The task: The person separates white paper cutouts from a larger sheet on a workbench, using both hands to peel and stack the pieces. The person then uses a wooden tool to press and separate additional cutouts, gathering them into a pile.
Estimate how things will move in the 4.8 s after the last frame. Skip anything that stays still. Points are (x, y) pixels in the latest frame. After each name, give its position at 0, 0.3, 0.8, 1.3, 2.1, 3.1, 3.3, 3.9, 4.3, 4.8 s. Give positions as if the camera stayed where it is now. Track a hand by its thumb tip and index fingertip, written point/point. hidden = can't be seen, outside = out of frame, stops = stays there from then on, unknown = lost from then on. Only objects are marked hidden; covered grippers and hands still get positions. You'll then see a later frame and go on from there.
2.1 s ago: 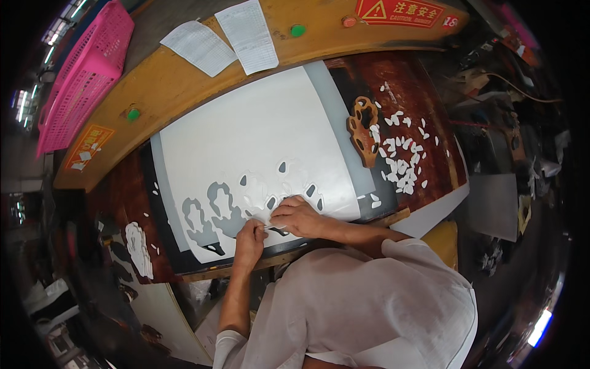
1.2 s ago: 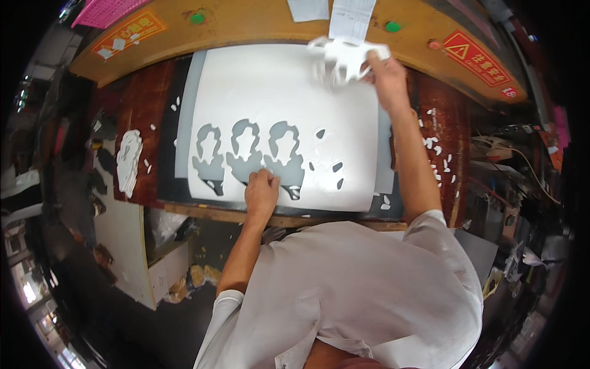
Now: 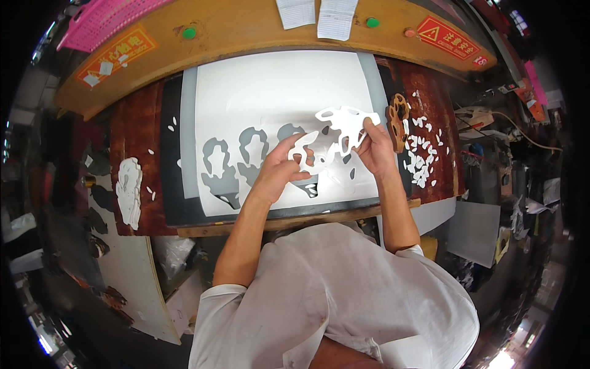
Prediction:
bunch of white cutouts: (336, 131) (337, 139) (356, 145) (379, 149) (342, 154) (356, 122) (333, 139) (275, 161) (289, 146) (283, 145)
left hand: (304, 157)/(306, 138) (305, 149)/(308, 148) (288, 178)/(295, 176) (268, 172)/(275, 169) (335, 198)/(341, 198) (354, 137)/(336, 122) (331, 140)/(317, 136) (246, 153)/(253, 146) (265, 149)/(252, 166) (176, 188)/(187, 204)
right hand: (366, 118)/(358, 121) (361, 129)/(356, 133) (382, 135)/(376, 137) (403, 140)/(398, 144) (357, 192)/(348, 182) (362, 101)/(352, 107) (333, 122)/(324, 129) (285, 133)/(279, 141) (305, 123)/(299, 132) (301, 114)/(292, 120)

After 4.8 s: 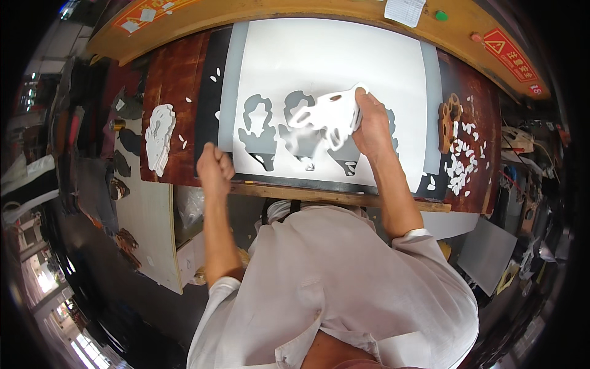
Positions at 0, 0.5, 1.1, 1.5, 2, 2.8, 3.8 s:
bunch of white cutouts: (330, 115) (257, 109) (204, 128) (202, 132) (220, 130) (220, 104) (174, 127)
left hand: (208, 139)/(216, 158) (222, 131)/(233, 126) (179, 153)/(187, 141) (183, 156)/(188, 146) (187, 151)/(186, 144) (183, 192)/(191, 187) (169, 145)/(169, 149)
right hand: (356, 87)/(344, 91) (276, 72)/(262, 78) (226, 89)/(219, 95) (225, 95)/(218, 99) (231, 97)/(224, 104) (229, 65)/(226, 69) (175, 112)/(184, 108)

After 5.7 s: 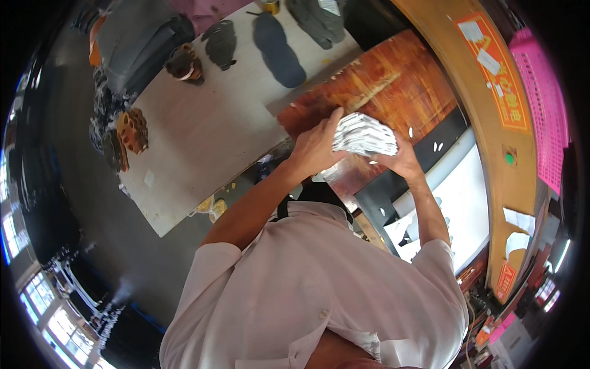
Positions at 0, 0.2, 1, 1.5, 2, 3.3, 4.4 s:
thick stack of white cutouts: (364, 136) (329, 150) (364, 150) (361, 155) stops
left hand: (343, 163)/(344, 119) (325, 162)/(311, 120) (356, 137)/(371, 149) (347, 145)/(363, 154) (350, 148)/(366, 154) (358, 150)/(376, 156) (356, 149)/(371, 154)
right hand: (374, 158)/(379, 130) (343, 163)/(352, 123) (375, 163)/(381, 143) (364, 174)/(369, 154) (368, 181)/(380, 162) (358, 177)/(366, 172) (359, 179)/(364, 173)

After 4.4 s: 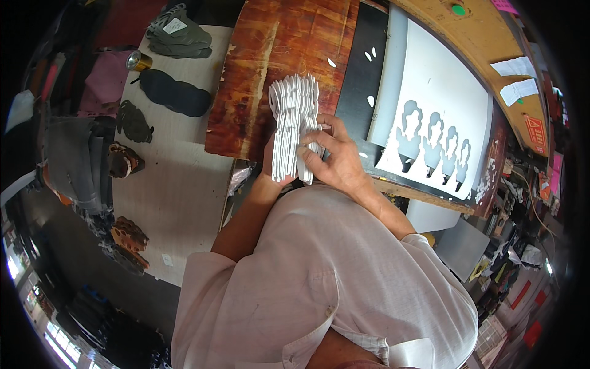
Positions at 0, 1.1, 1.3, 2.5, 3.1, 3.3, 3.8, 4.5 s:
thick stack of white cutouts: (294, 127) (293, 127) (293, 127) (293, 124) (311, 121) (314, 108) (348, 90) (213, 217)
thin white cutout piece: hidden hidden hidden hidden hidden hidden (292, 92) (315, 98)
left hand: (288, 123)/(306, 116) (288, 123)/(305, 114) (287, 123)/(304, 114) (286, 121)/(304, 115) (283, 113)/(306, 109) (276, 102)/(297, 93) (317, 126)/(294, 104) (189, 223)/(193, 201)
right hand: (305, 151)/(307, 141) (298, 149)/(306, 137) (298, 149)/(306, 137) (293, 147)/(306, 135) (325, 139)/(335, 111) (325, 119)/(340, 87) (353, 91)/(357, 68) (232, 214)/(209, 182)

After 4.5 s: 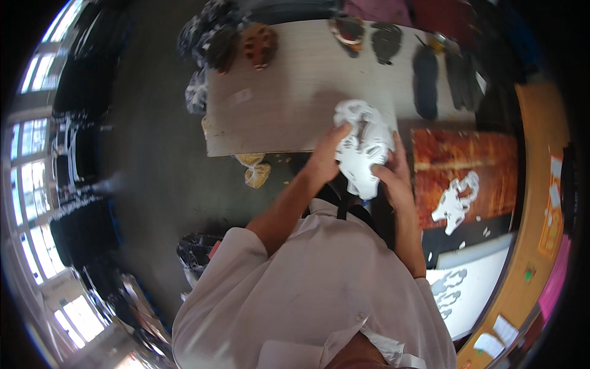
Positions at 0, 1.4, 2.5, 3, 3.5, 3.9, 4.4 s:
large white sheet: (466, 291) (466, 291) (466, 291) (466, 291) (466, 291) (445, 296) (443, 300)
thick stack of white cutouts: (363, 148) (262, 112) stops
thin white cutout piece: (455, 201) (455, 201) (455, 181) (439, 177) stops
left hand: (347, 121)/(363, 121) (431, 190)/(429, 175) (463, 160)/(460, 161) (442, 228)/(447, 216) (441, 278)/(454, 272) (423, 241)/(417, 233) (427, 227)/(418, 227)
right hand: (374, 167)/(386, 134) (432, 221)/(430, 215) (439, 246)/(437, 241) (468, 285)/(473, 287) (423, 308)/(429, 307) (394, 341)/(392, 339) (392, 341)/(385, 342)

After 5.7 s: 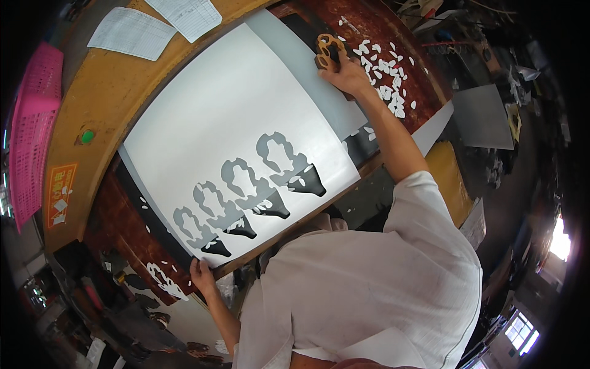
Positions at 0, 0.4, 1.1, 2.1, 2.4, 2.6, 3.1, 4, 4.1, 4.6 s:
large white sheet: (238, 143) (238, 143) (238, 143) (238, 143) (238, 143) (238, 143) (238, 143) (260, 178) stops
wooden cutting die: (332, 57) (371, 68) (298, 126) (153, 179) (161, 183) (157, 183) (156, 183) hidden hidden hidden
red-brown sliding press board with mat: (247, 148) (247, 148) (247, 148) (247, 148) (247, 148) (247, 148) (247, 148) (257, 172) (259, 175) (262, 171)
left hand: (202, 261)/(196, 258) (202, 260)/(196, 259) (196, 238)/(184, 238) (210, 240)/(214, 248) (185, 231)/(190, 233) (188, 226)/(193, 225) (187, 229)/(188, 227) (208, 248)/(201, 247) (209, 248)/(202, 248) (212, 252)/(210, 254)
right hand: (322, 74)/(342, 52) (391, 60)/(367, 55) (314, 148)/(307, 130) (171, 192)/(164, 174) (174, 177)/(178, 156) (180, 188)/(180, 160) (186, 198)/(174, 174) (300, 187)/(298, 173) (284, 204)/(285, 198) (285, 207)/(295, 199)

